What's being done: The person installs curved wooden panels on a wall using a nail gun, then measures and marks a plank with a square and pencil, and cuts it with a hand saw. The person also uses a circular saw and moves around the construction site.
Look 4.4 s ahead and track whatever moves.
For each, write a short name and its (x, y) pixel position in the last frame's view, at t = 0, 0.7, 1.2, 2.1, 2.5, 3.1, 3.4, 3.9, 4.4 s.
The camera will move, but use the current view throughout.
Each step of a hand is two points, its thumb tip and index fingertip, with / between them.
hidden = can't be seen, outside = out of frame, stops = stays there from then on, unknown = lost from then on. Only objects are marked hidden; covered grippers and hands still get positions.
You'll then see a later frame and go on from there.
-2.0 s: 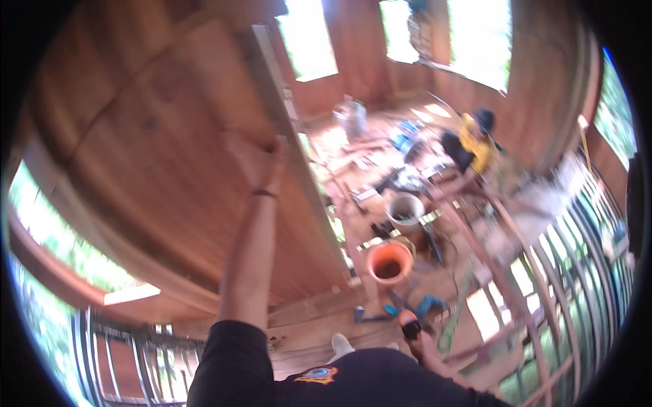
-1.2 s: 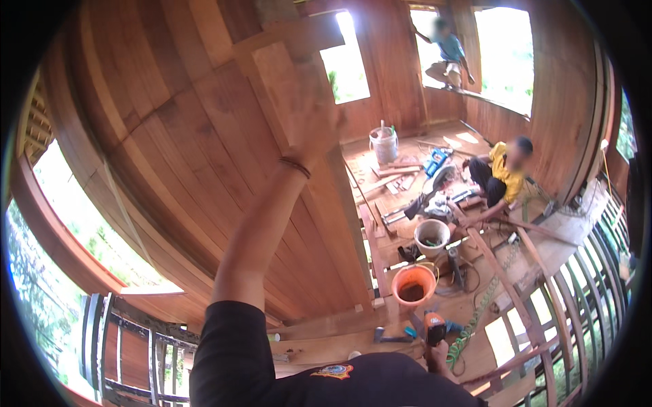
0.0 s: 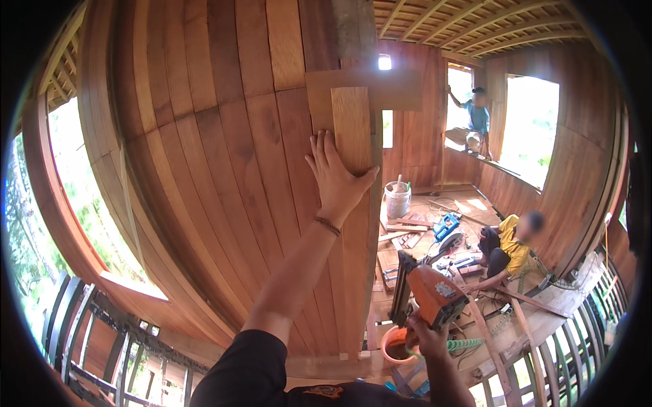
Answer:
orange pneumatic nail gun: (430, 292) (435, 232) (434, 238) (424, 247) (422, 248) (422, 243) (420, 242) (433, 219) (419, 142)
long light-brown wooden plank: (354, 214) (352, 203) stops
right hand: (412, 320)/(413, 318) (415, 259)/(420, 241) (417, 265)/(431, 241) (412, 273)/(418, 255) (409, 273)/(416, 255) (406, 269)/(417, 249) (406, 270)/(418, 247) (418, 249)/(428, 222) (412, 184)/(416, 153)

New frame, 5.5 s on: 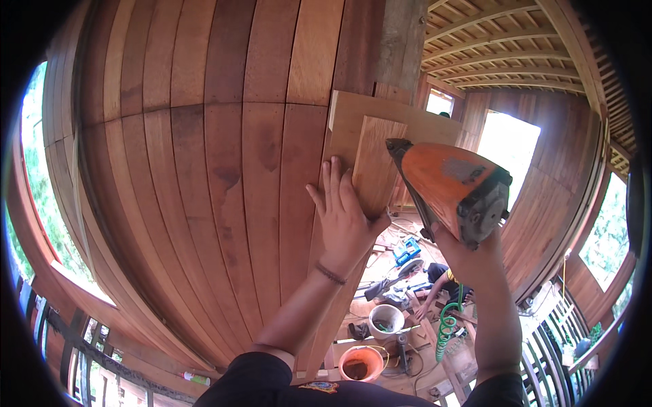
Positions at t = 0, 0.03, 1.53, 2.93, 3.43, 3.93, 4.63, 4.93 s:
orange pneumatic nail gun: (450, 189) (447, 186) (413, 369) (337, 406) (334, 396) stops
long light-brown wooden plank: (352, 244) (352, 245) (331, 247) (275, 326) (285, 344) (285, 351) (281, 349) (281, 344)
left hand: (385, 214)/(349, 170) (384, 214)/(349, 170) (354, 263)/(315, 231) (302, 378)/(296, 369) stops
right hand: (431, 229)/(438, 200) (429, 228)/(437, 196) (399, 386)/(412, 370) outside/(337, 403) (337, 403)/(337, 393) stops

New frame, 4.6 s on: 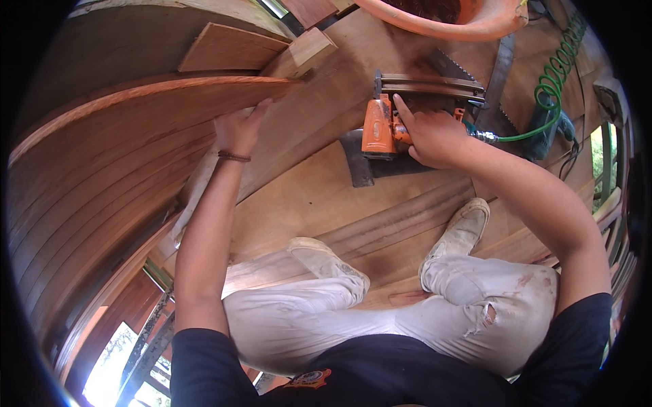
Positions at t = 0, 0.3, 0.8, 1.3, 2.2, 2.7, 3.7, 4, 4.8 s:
orange pneumatic nail gun: (399, 119) (402, 118) (404, 114) (403, 109) hidden hidden (338, 124) (342, 126) (335, 120)
long light-brown wooden plank: (153, 108) (142, 100) (145, 76) (153, 63) hidden hidden (80, 65) (73, 72) (77, 83)
left hand: (268, 100)/(256, 95) (273, 98)/(260, 92) (280, 95)/(269, 96) (281, 95)/(272, 92) (249, 100)/(241, 89) (242, 102)/(229, 92) (214, 89)/(203, 95) (206, 94)/(196, 94) (206, 92)/(196, 99)
right hand: (417, 145)/(400, 98) (419, 146)/(402, 97) (421, 145)/(405, 94) (421, 140)/(406, 92) (352, 122)/(346, 92) (374, 111)/(369, 83) (360, 138)/(341, 106) (361, 139)/(344, 106) (358, 130)/(337, 103)

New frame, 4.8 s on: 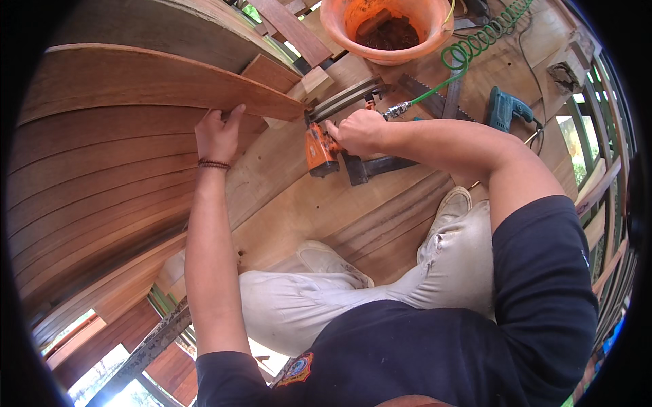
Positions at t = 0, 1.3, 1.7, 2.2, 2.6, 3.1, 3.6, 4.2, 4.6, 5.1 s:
long light-brown wooden plank: (148, 76) (158, 83) (156, 83) (155, 85) (155, 84) (154, 85) (154, 82) (154, 77) (156, 72) (166, 65)

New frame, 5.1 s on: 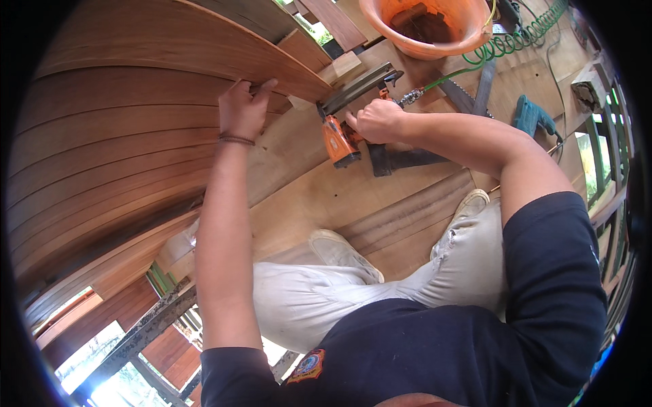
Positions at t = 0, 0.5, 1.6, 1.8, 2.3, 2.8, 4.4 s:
orange pneumatic nail gun: (349, 126) (367, 125) (401, 104) (400, 108) (390, 119) stops
long light-brown wooden plank: (188, 36) (148, 6) hidden hidden hidden hidden hidden
right hand: (369, 129)/(354, 113) (383, 131)/(367, 107) (413, 122)/(396, 101) (409, 123)/(397, 105) unknown

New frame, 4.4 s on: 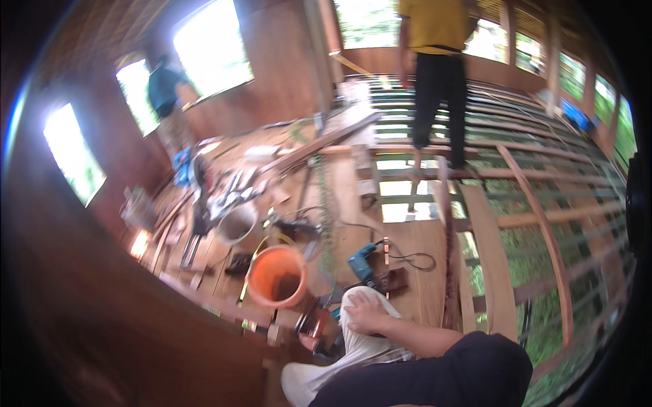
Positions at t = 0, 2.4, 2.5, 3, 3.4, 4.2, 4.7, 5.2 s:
right hand: (350, 326)/(348, 308) (324, 368)/(322, 364) (329, 373)/(328, 368) (458, 336)/(458, 333) (515, 314)/(518, 319) (475, 219)/(477, 223) (430, 166)/(433, 169) (315, 129)/(317, 134)

